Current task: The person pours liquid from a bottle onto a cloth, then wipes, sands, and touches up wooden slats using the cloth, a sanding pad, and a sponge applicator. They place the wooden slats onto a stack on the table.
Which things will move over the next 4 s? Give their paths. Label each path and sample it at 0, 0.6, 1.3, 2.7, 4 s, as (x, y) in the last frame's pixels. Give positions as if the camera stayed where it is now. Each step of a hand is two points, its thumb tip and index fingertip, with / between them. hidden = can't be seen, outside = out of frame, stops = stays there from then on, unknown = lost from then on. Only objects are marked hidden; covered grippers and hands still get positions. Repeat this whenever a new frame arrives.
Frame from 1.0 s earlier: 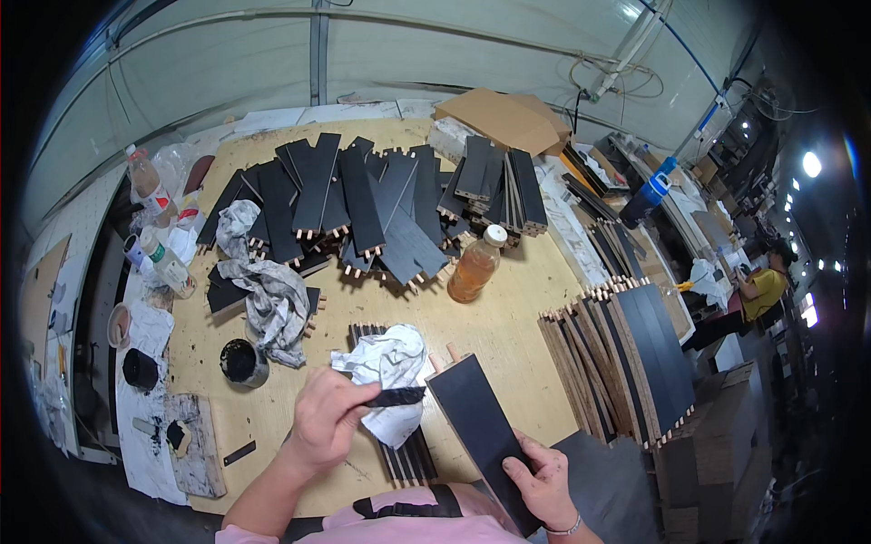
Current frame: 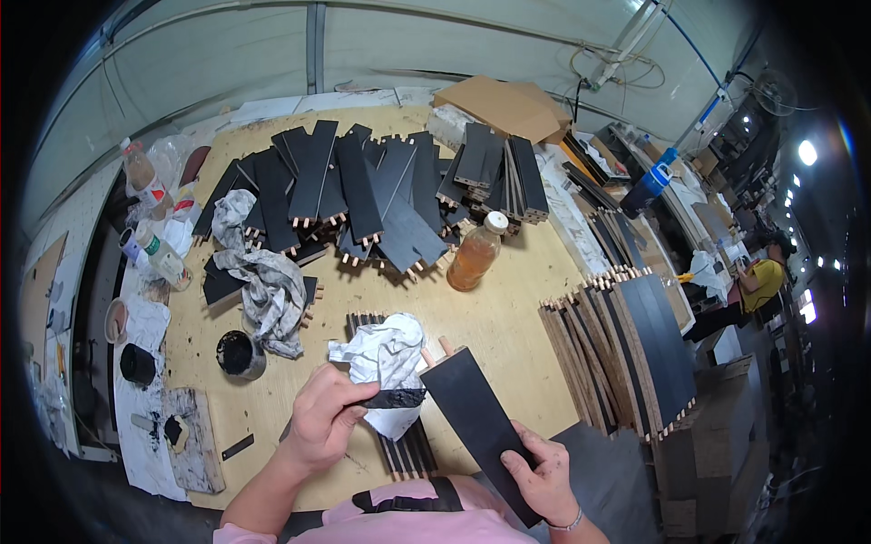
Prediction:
black wooden slat with dowels: (485, 431) (477, 431) (469, 428) (482, 420) (516, 355)
crumpled white cloth: (385, 364) (385, 364) (385, 364) (423, 336) (430, 368)
small black sponge applicator: (391, 398) (388, 408) (344, 380) hidden hidden
left hand: (368, 412)/(373, 391) (358, 411)/(366, 398) (319, 398)/(327, 393) (404, 375)/(426, 359) (419, 405)/(426, 379)
right hand: (498, 458)/(506, 428) (493, 457)/(500, 425) (485, 453)/(490, 424) (492, 435)/(495, 414) (540, 337)/(503, 326)

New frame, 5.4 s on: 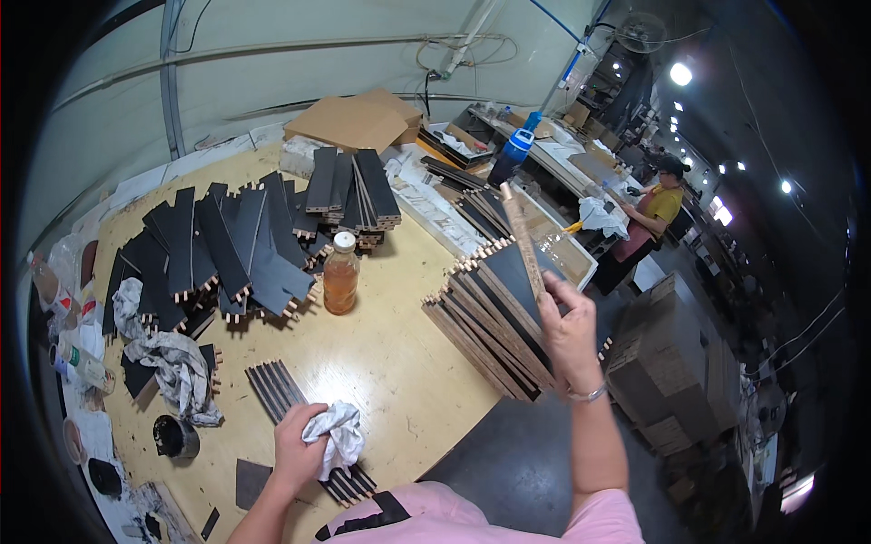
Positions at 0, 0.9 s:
black wooden slat with dowels: (528, 258) (555, 283)
right hand: (537, 294)/(539, 278) (565, 287)/(576, 273)

